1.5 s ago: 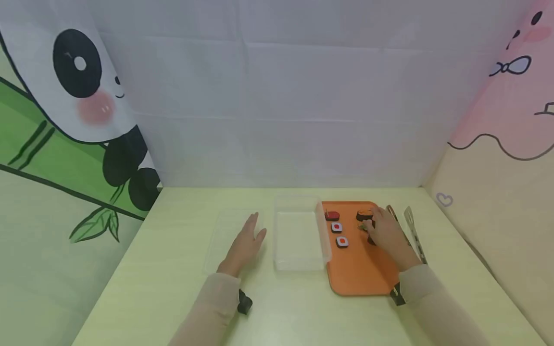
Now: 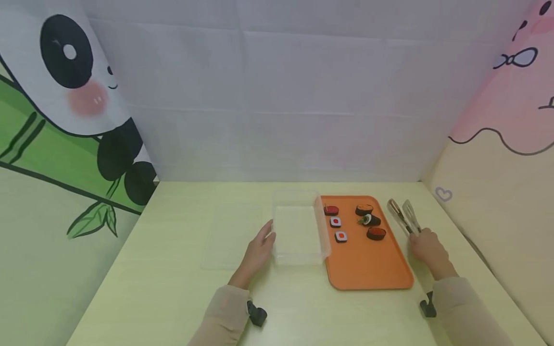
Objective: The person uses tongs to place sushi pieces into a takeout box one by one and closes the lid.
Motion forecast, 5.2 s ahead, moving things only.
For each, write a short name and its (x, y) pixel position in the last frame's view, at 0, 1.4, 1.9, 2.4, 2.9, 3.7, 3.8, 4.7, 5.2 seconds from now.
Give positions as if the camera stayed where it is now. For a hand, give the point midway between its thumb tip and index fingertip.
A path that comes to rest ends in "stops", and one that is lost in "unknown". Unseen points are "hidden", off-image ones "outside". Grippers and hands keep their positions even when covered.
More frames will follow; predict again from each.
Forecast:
metal tongs: (409, 225) (370, 210) (358, 211) (357, 209) (351, 197) (336, 203) (340, 202) (363, 222) (358, 226)
red-topped oval sushi: (331, 210) (331, 210) (331, 210) (332, 208) (325, 193) (307, 211) stops
right hand: (410, 236) (369, 217) (357, 215) (360, 217) (356, 206) (338, 207) (342, 207) (365, 230) (363, 236)

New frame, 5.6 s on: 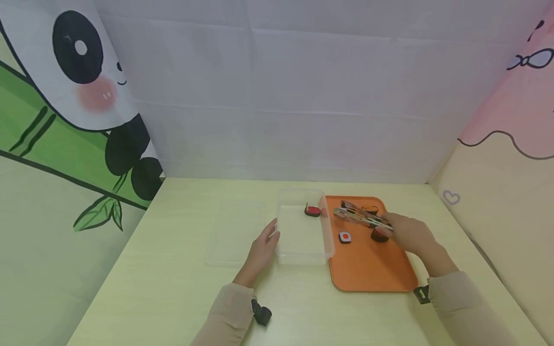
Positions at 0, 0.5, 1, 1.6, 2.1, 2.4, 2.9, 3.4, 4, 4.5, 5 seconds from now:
metal tongs: (367, 218) (357, 209) (344, 213) (363, 214) (374, 239) (371, 244) (372, 245) (374, 230) (344, 224) (344, 225) (381, 213)
square maki with pink-red center: (341, 212) (330, 202) (316, 208) (310, 220) stops
square maki with orange center: (345, 237) (345, 237) (345, 237) (345, 237) (345, 237) (345, 237) (344, 237) (345, 222) (316, 219) (315, 220) (313, 234)
right hand: (370, 225) (360, 219) (348, 222) (365, 225) (379, 249) (377, 254) (375, 254) (378, 243) (353, 234) (351, 235) (383, 223)

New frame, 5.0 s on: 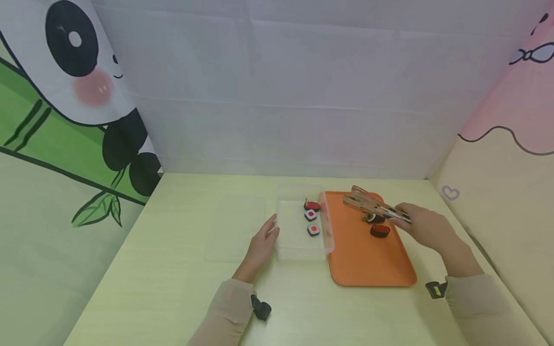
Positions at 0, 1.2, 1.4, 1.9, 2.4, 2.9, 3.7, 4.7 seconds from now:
metal tongs: (381, 208) (393, 205) (391, 203) (375, 192) (335, 194) (316, 200) (339, 193) (402, 212)
orange-topped oval sushi: (368, 208) (369, 204) (367, 202) (346, 191) (309, 194) (292, 203) stops
right hand: (383, 218) (395, 214) (394, 212) (376, 201) (341, 201) (318, 204) (343, 201) (405, 219)

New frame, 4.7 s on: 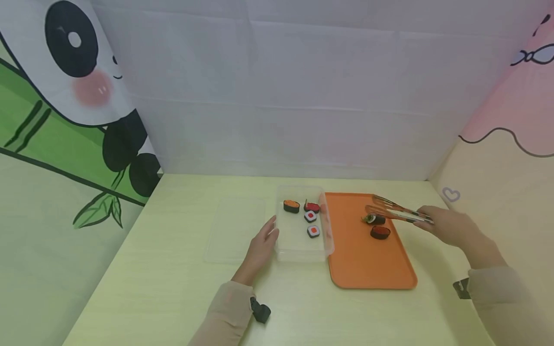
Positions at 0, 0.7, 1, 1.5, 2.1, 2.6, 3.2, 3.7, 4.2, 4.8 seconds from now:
metal tongs: (403, 213) (406, 221) (401, 218) (384, 205) (343, 202) (319, 212) (319, 209) (342, 205) (374, 207) (410, 232)
cone hand roll with green filling: (374, 219) (375, 217) (372, 213) (353, 201) (310, 201) (291, 213) (290, 218) stops
right hand: (406, 221) (407, 229) (404, 225) (389, 212) (348, 206) (328, 216) (328, 216) (345, 210) (377, 216) (412, 238)

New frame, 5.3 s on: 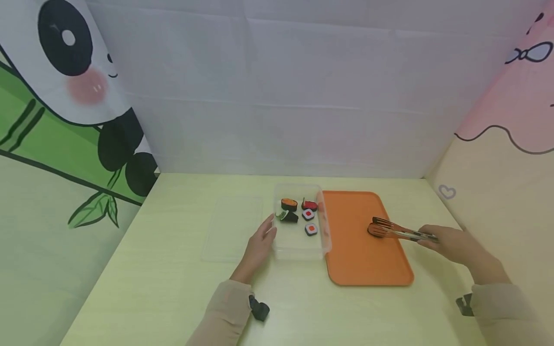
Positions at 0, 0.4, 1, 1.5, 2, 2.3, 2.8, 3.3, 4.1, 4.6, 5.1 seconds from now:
metal tongs: (405, 232) (397, 223) (370, 210) (335, 215) (313, 223) (315, 219) (332, 204) (357, 201) (393, 209) (402, 213) (405, 219)
dark red roe oval sushi: (377, 230) (367, 220) (339, 208) (305, 217) (288, 228) stops
right hand: (409, 240) (401, 231) (376, 218) (339, 219) (317, 226) (319, 224) (335, 214) (356, 209) (389, 217) (397, 221) (401, 225)

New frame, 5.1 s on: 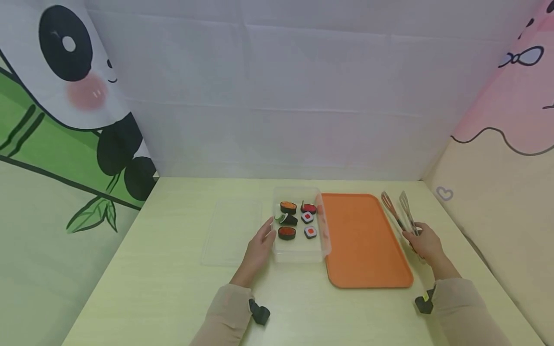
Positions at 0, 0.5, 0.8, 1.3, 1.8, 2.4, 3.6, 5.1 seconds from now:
metal tongs: (404, 220) (407, 225) (407, 226) (407, 231) stops
right hand: (400, 227) (402, 231) (402, 232) (402, 230) (350, 204) (282, 203) (236, 237) (240, 223)

